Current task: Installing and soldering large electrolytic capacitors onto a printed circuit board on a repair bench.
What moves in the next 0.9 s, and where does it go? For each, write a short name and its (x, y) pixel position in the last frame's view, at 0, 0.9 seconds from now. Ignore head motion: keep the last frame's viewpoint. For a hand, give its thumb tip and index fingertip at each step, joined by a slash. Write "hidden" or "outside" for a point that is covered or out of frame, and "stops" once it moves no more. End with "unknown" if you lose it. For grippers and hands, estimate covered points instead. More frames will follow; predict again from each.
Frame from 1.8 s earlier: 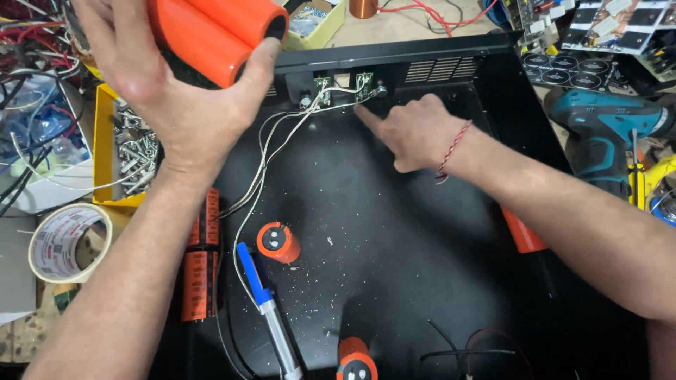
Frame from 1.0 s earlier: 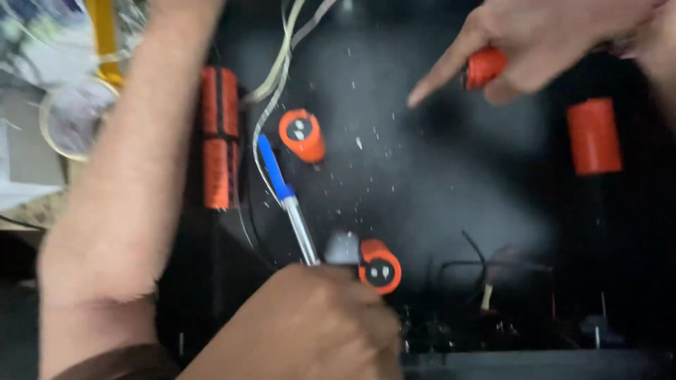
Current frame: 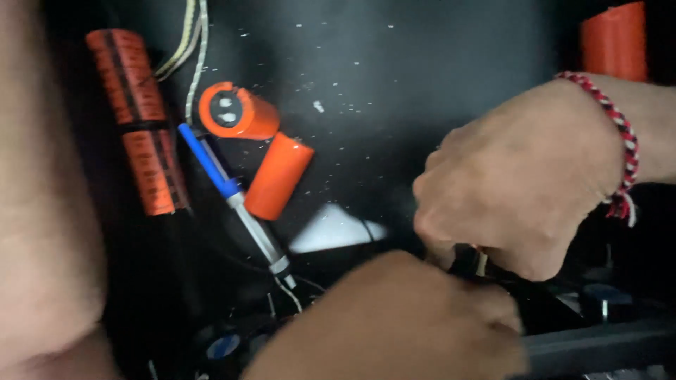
left hand: (478, 367)/(446, 373) (385, 379)/(384, 375)
right hand: (507, 246)/(488, 265) (529, 254)/(498, 269)

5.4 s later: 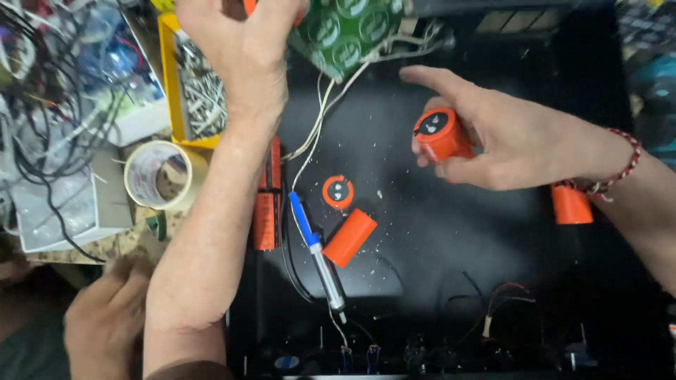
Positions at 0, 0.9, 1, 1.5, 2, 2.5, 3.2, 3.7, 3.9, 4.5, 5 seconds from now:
green printed circuit board: (343, 26) (373, 23) (371, 23) (363, 32) (364, 86) (387, 120) (373, 134) (367, 139) (372, 143) (396, 141) (404, 136)
orange electrolytic capacitor: (444, 137) (431, 120) (432, 118) (452, 132) (446, 61) (434, 74) (428, 73) (429, 70) (430, 73) (443, 71) (434, 80)
left hand: outside/(258, 2) (355, 18)/outside (357, 17)/outside outside outside/(336, 41) (405, 33)/(368, 76) (386, 47)/(347, 88) (358, 64)/(372, 81) (365, 61)/(365, 92) (368, 66)/(349, 78) (368, 66)/(360, 75)
right hand: (444, 172)/(402, 71) (422, 162)/(408, 105) (423, 159)/(408, 101) (474, 120)/(417, 136) (443, 74)/(441, 45) (439, 77)/(436, 51) (432, 73)/(440, 40) (425, 79)/(456, 28) (425, 79)/(452, 31) (455, 43)/(475, 57) (432, 73)/(456, 65)

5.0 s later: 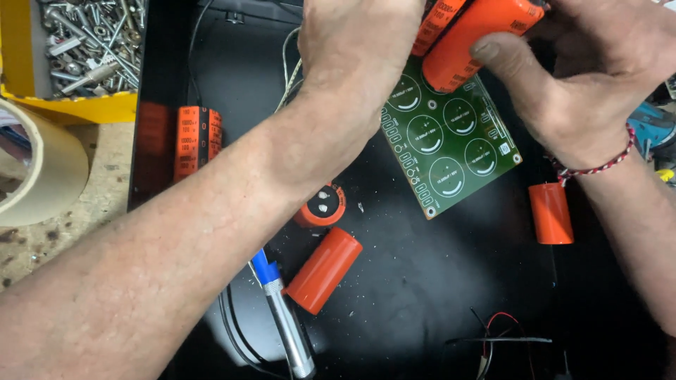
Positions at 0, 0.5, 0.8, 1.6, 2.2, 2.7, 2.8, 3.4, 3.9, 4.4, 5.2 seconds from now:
green printed circuit board: (433, 111) (455, 95) (449, 90) (458, 81) outside (509, 90) (505, 92) (511, 111) (525, 128) (480, 151) (492, 194)
orange electrolytic capacitor: (477, 38) (476, 28) (475, 31) (483, 29) (615, 24) (480, 148) (470, 153) (467, 181) hidden hidden hidden
left hand: outside/(382, 12) outside outside outside (524, 82)/outside (414, 149)/(474, 90) (413, 150)/(458, 102) (434, 178)/(452, 141) (476, 122)/(468, 49) (447, 171)/(440, 116) (440, 215)/(445, 123)
right hand: (481, 25)/(509, 21) outside (506, 12)/outside (508, 22)/outside (520, 105)/outside (462, 159)/(502, 109) (458, 159)/(493, 117) (470, 186)/(482, 149) (505, 197)/(520, 168) (520, 131)/(520, 87) (477, 169)/(476, 149)

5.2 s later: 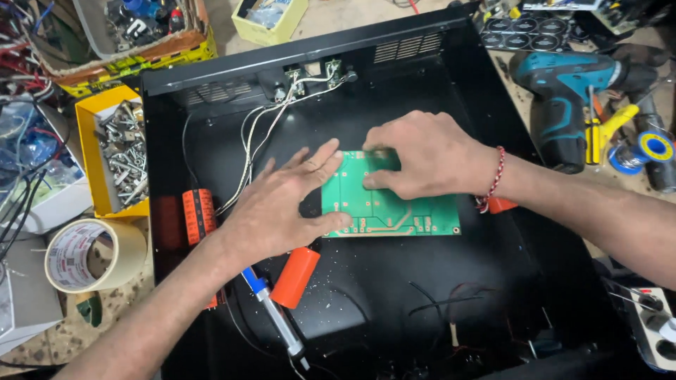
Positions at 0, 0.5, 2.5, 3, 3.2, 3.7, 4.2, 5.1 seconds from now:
green printed circuit board: (387, 196) (388, 194) (392, 183) stops
orange-handled soldering iron: hidden hidden hidden outside outside (664, 132) (647, 149) (580, 216)
blue spool of solder wire: (641, 153) (641, 153) (641, 153) (641, 153) (641, 153) (626, 150) outside (416, 272)
left hand: (342, 222)/(341, 156) (351, 221)/(345, 151) (257, 320)/(259, 284) unknown
right hand: (370, 181)/(375, 165) (371, 185)/(379, 150) unknown

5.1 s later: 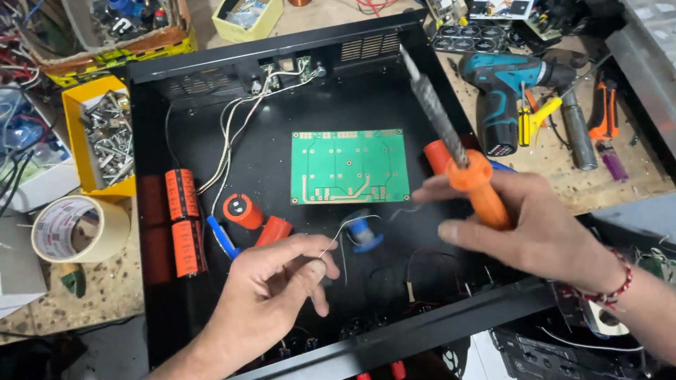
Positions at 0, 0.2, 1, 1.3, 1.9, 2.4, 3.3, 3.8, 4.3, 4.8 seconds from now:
orange-handled soldering iron: (468, 171) (409, 158) (389, 155) (337, 111) (325, 114) (326, 143) (420, 136) (437, 184) (428, 185) (423, 191)
blue spool of solder wire: (362, 232) (342, 234) (312, 256) (312, 250) (321, 246) stops
left hand: (319, 266)/(338, 254) (321, 272)/(344, 257) (261, 307)/(271, 290) (304, 182)/(308, 201) (281, 185)/(301, 156) (293, 204)/(305, 159) (288, 167)/(296, 145) (288, 193)/(309, 188) (294, 189)/(308, 189) (290, 187)/(309, 187)
right hand: (443, 231)/(424, 196) (396, 212)/(419, 213) (375, 206)/(376, 206) (324, 171)/(333, 165) (327, 152)/(361, 137) (332, 162)/(355, 154) (435, 154)/(427, 123) (452, 194)/(447, 164) (449, 200)/(441, 171) (449, 197)/(435, 181)

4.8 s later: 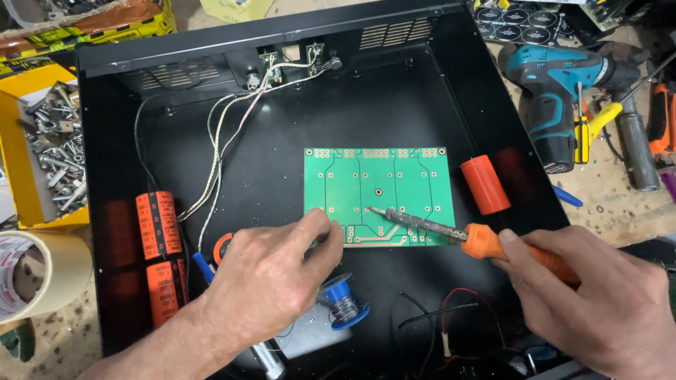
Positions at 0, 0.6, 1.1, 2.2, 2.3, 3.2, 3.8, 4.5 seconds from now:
right hand: (513, 250)/(499, 231) (507, 260)/(500, 240) (502, 264)/(502, 235) (508, 263)/(500, 228) (503, 264)/(495, 232) (505, 263)/(527, 241) (519, 256)/(502, 223) (512, 252)/(490, 226)

